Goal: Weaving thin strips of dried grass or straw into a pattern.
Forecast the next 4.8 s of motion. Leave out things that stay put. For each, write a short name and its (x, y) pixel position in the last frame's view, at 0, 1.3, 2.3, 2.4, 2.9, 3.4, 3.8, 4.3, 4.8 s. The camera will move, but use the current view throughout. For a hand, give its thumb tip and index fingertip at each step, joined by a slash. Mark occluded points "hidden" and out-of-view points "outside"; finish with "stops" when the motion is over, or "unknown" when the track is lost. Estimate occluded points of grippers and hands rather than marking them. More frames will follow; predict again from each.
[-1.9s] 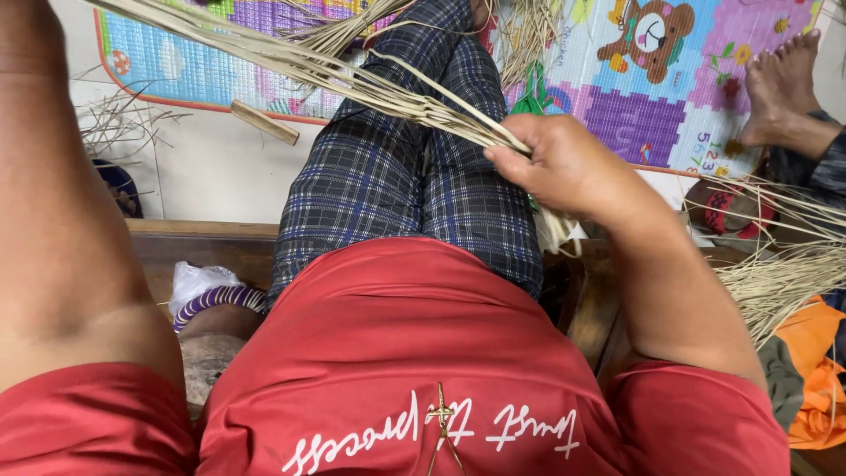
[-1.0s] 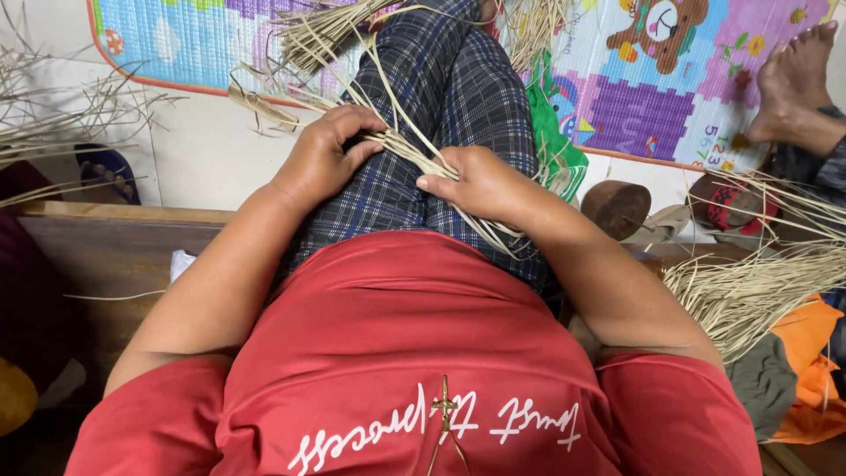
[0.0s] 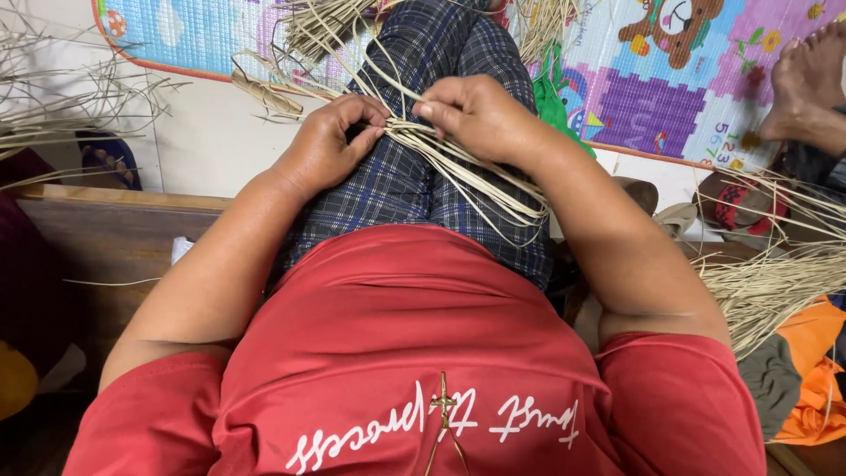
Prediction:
left hand: (375, 134)/(375, 130) (359, 118)/(351, 111) (383, 121)/(381, 91) (386, 116)/(384, 105) (357, 92)/(354, 99) (372, 121)/(376, 120) (375, 134)/(374, 137) stops
right hand: (421, 112)/(421, 124) (412, 118)/(407, 120) (416, 112)/(404, 113) (413, 110)/(403, 114) (414, 111)/(422, 103) (424, 144)/(419, 130) (420, 139)/(417, 133) (418, 135)/(414, 131) (423, 131)/(417, 131)

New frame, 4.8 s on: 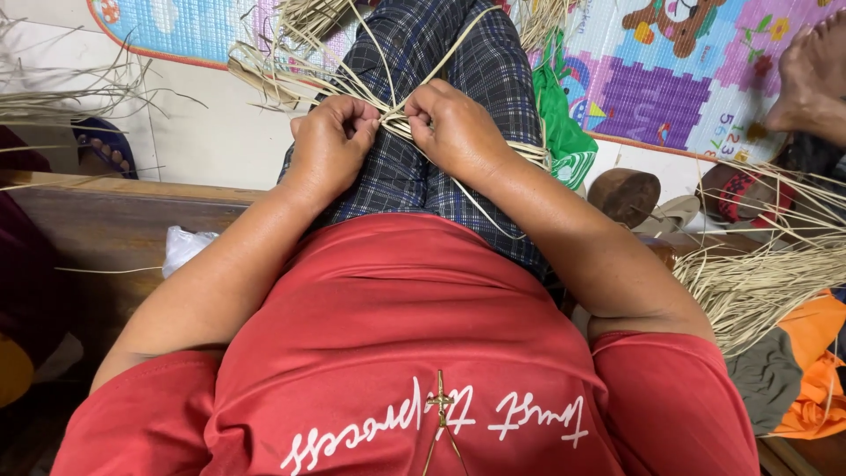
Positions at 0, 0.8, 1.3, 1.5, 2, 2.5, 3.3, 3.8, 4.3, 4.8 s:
partly woven bundle of dried straw strips: (393, 120) (389, 113) (392, 110) (384, 102) (389, 110) (380, 114) (381, 107) (376, 141) (380, 132) (387, 128)
left hand: (370, 126)/(373, 127) (365, 110)/(364, 111) (364, 105)/(365, 107) (359, 96)/(358, 98) (365, 106)/(367, 107) (361, 104)/(363, 103) (357, 102)/(363, 96) (365, 122)/(359, 132) (368, 117)/(368, 126) (375, 113)/(374, 118)
right hand: (423, 122)/(416, 121) (411, 104)/(416, 106) (407, 133)/(421, 119) (409, 118)/(418, 105) (402, 126)/(404, 102) (406, 133)/(397, 125) (402, 112)/(401, 110) (376, 158)/(382, 144) (393, 142)/(390, 129) (403, 141)/(398, 123)

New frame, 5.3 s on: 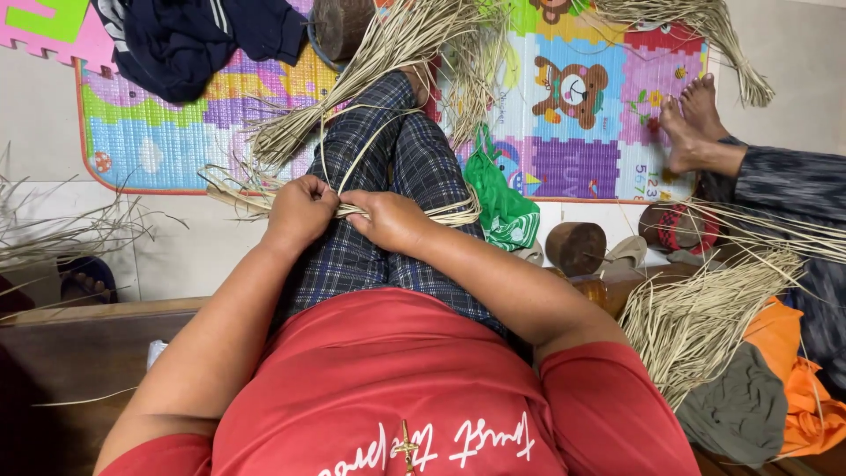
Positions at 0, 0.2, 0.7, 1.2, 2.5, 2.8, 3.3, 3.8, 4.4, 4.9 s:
partly woven bundle of dried straw strips: (344, 209) (343, 210) (341, 209) (343, 207) (311, 220) (319, 206) (333, 200) (341, 185) (411, 155) (377, 178)
left hand: (328, 197)/(331, 202) (331, 196)/(322, 192) (325, 193)/(332, 199) (340, 224)/(337, 201) (316, 234)/(301, 233) (314, 218)/(298, 219) (322, 218)/(302, 215) (327, 201)/(312, 195) (382, 178)/(378, 166) (378, 206)/(387, 204)
right hand: (355, 220)/(345, 200) (355, 220)/(344, 200) (353, 220)/(341, 203) (355, 214)/(346, 203) (325, 226)/(326, 224) (330, 222)/(329, 213) (350, 207)/(347, 203) (355, 197)/(358, 189) (472, 188)/(482, 166) (403, 190)/(390, 165)

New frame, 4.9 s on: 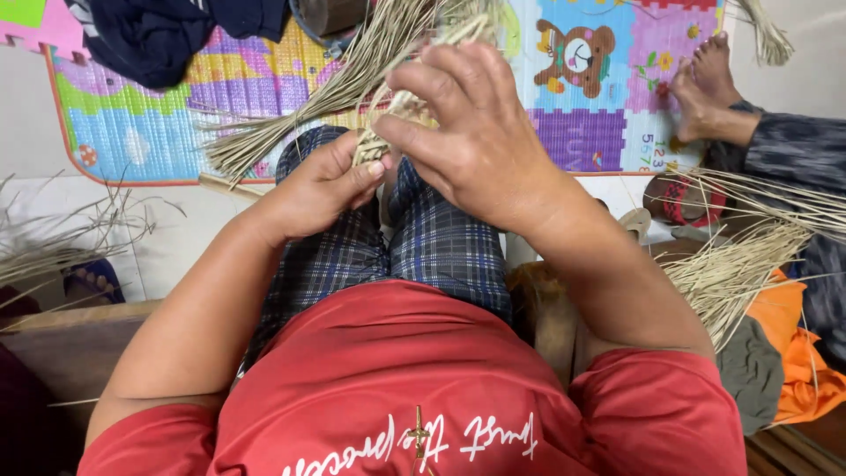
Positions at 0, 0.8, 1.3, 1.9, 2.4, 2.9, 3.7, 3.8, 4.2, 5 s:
partly woven bundle of dried straw strips: (373, 139) (326, 164) (318, 171) (316, 175) (316, 178) (315, 181) (317, 183) (317, 184) (305, 188) (320, 201)
left hand: (379, 170)/(388, 166) (343, 180)/(353, 155) (334, 182)/(343, 161) (339, 184)/(348, 171) (339, 184)/(348, 171) (338, 190)/(345, 176) (339, 193)/(347, 183) (337, 195)/(347, 180) (316, 204)/(335, 173) (317, 220)/(324, 204)
right hand: (404, 141)/(384, 118) (351, 190)/(344, 164) (347, 220)/(320, 193) (337, 267)/(308, 255) (341, 279)/(313, 268) (342, 273)/(316, 264) (341, 269)/(311, 257) (344, 265)/(315, 254) (353, 241)/(335, 199) (334, 175)/(310, 164)

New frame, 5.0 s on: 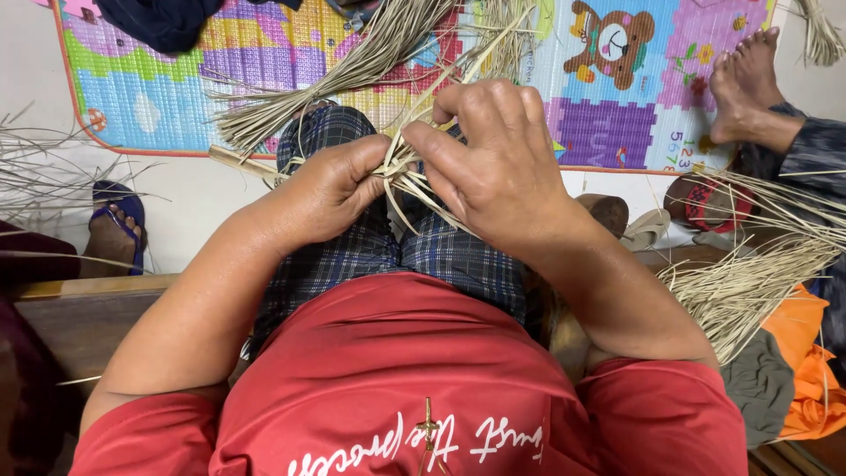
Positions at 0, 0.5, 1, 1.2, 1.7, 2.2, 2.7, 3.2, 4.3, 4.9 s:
partly woven bundle of dried straw strips: (395, 167) (391, 168) (386, 165) (385, 165) (387, 164) (388, 165) (388, 166) (389, 161) (381, 145) (378, 154)
left hand: (381, 185)/(393, 171) (386, 181)/(399, 166) (379, 176)/(392, 160) (381, 175)/(391, 164) (378, 182)/(393, 165) (380, 185)/(385, 171) (380, 184)/(378, 176) (381, 182)/(392, 170) (375, 157)/(376, 152) (372, 162)/(370, 162)
right hand: (423, 145)/(407, 127) (419, 146)/(420, 127) (415, 187)/(410, 175) (408, 193)/(405, 179) (405, 164)/(388, 139) (398, 166)/(408, 155) (399, 164)/(403, 151) (407, 154)/(411, 144) (404, 183)/(402, 166) (385, 179)/(392, 128)

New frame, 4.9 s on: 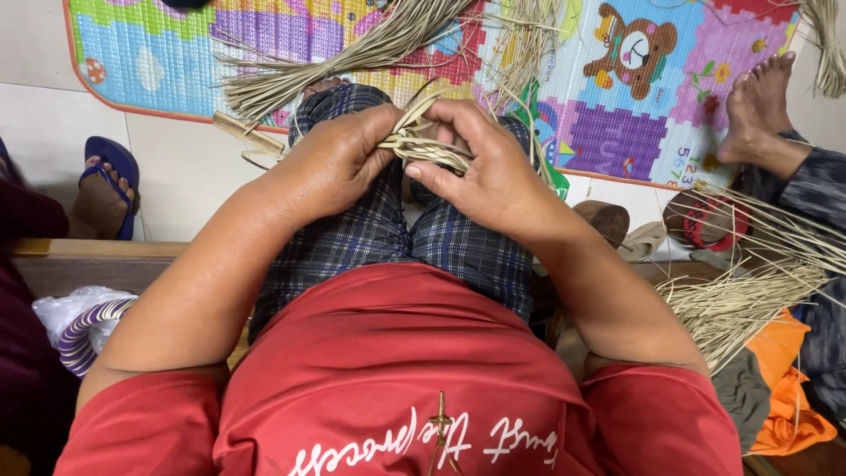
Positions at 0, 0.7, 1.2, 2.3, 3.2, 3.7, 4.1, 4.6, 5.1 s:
partly woven bundle of dried straw strips: (403, 140) (401, 141) (403, 144) (400, 139) (381, 129) (388, 133) (382, 138) stops
left hand: (396, 149)/(394, 148) (400, 145)/(402, 131) (397, 149)/(398, 134) (387, 150)/(391, 131) (370, 153)/(375, 115) (365, 132)/(360, 128) (359, 137)/(351, 134) (362, 139)/(371, 119) (363, 142)/(368, 132)
right hand: (408, 167)/(421, 115) (409, 183)/(420, 137) (437, 138)/(434, 117) (400, 177)/(421, 132) (397, 151)/(402, 125) (393, 151)/(398, 126) (391, 157)/(393, 135) stops

